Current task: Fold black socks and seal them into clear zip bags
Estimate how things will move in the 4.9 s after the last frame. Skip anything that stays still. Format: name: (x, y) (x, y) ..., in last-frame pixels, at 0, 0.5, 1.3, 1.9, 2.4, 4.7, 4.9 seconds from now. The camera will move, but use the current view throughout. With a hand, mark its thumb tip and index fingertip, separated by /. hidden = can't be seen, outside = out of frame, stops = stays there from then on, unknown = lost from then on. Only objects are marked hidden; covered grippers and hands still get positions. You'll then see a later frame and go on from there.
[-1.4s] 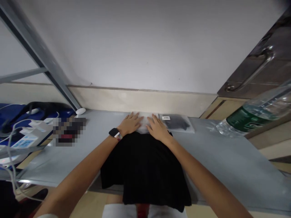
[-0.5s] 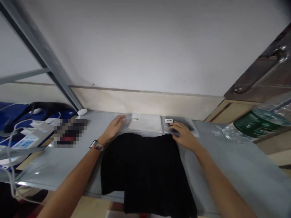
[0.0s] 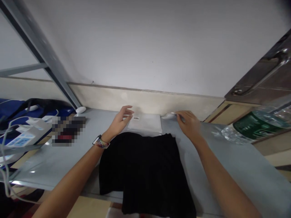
clear zip bag with label: (172, 116) (158, 116) (152, 122) (149, 107) (151, 119) (165, 108) (165, 108)
black fabric garment: hidden hidden hidden (150, 103) (149, 116) (170, 102) (169, 101)
left hand: (133, 115)/(132, 108) (161, 104)/(158, 104) (158, 101)/(153, 111) (134, 93)/(134, 99) (141, 112)/(141, 114) (154, 112)/(150, 113) (151, 111)/(147, 113)
right hand: (178, 114)/(174, 114) (164, 101)/(160, 103) (158, 101)/(158, 107) (165, 108)/(165, 112) (163, 112)/(163, 116) (176, 106)/(179, 107) (177, 103)/(181, 104)

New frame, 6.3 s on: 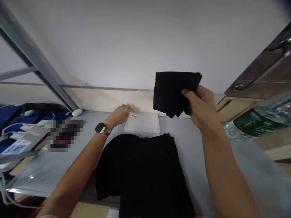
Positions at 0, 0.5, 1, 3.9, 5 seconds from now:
black fabric garment: (174, 92) (164, 100) (156, 105) (143, 163) (150, 211)
left hand: (132, 115)/(138, 114) (149, 126)/(151, 120) (163, 116)/(154, 87) (139, 161)/(127, 142) unknown
right hand: (180, 89)/(182, 91) (170, 96)/(168, 95) (156, 103)/(154, 100) (167, 167)/(158, 145) (195, 161)/(196, 154)

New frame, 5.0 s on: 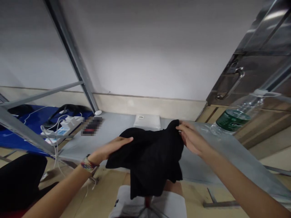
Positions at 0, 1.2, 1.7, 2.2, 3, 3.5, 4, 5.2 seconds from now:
black fabric garment: (151, 154) (152, 176) (147, 154) stops
right hand: (174, 127)/(176, 126) (206, 161)/(205, 161) (166, 137)/(168, 136) (178, 144)/(174, 144) (167, 133)/(164, 132) (159, 139)/(157, 132) (152, 152)/(151, 139) (154, 146)/(156, 135)

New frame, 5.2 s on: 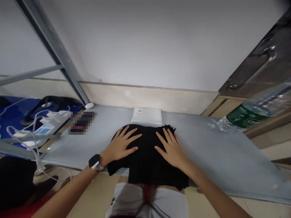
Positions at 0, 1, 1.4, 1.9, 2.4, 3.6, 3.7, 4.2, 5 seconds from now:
left hand: (137, 148)/(142, 135) (105, 145)/(109, 135) stops
right hand: (155, 146)/(157, 132) (185, 140)/(185, 132) stops

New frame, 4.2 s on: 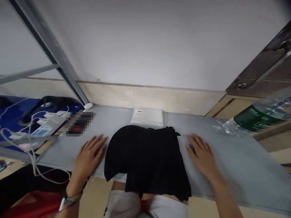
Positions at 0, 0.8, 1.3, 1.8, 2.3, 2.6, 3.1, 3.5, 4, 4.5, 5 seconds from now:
left hand: (103, 147)/(106, 137) (103, 147)/(106, 137) (103, 147)/(106, 138) (113, 150)/(110, 149) (119, 154)/(120, 152) (122, 156)/(127, 152) (117, 161)/(113, 156) (112, 158)/(114, 152) (118, 160)/(113, 160) (113, 159)/(111, 161) (107, 156)/(108, 160)
right hand: (189, 145)/(188, 136) (188, 145)/(188, 137) (188, 145)/(188, 136) (188, 145)/(188, 136) (164, 136)/(159, 129) (134, 131)/(123, 133) (136, 126)/(133, 130) (131, 132)/(131, 136) (131, 137)/(130, 137) (131, 131)/(129, 135) (129, 127)/(124, 130)

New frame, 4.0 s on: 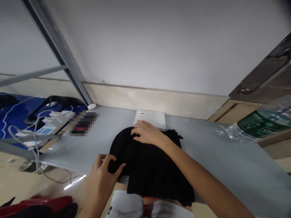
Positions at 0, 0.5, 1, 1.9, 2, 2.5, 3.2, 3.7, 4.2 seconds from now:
black fabric garment: (151, 162) (150, 162) (150, 161) (150, 162) (151, 162) (161, 164) (161, 169) (161, 166) (161, 166)
left hand: (121, 161)/(115, 160) (116, 160)/(113, 162) (110, 156)/(110, 160) (115, 160)/(111, 163) (116, 162)/(113, 159) (145, 185)/(158, 185) (151, 178)/(151, 155) (134, 189)/(147, 172) (134, 177)/(142, 171)
right hand: (134, 138)/(133, 138) (134, 132)/(132, 136) (133, 128)/(127, 131) (131, 129)/(128, 132) (133, 128)/(130, 131) (155, 131)/(150, 133) (142, 145)/(137, 133) (151, 155)/(144, 144) (185, 194)/(172, 183)

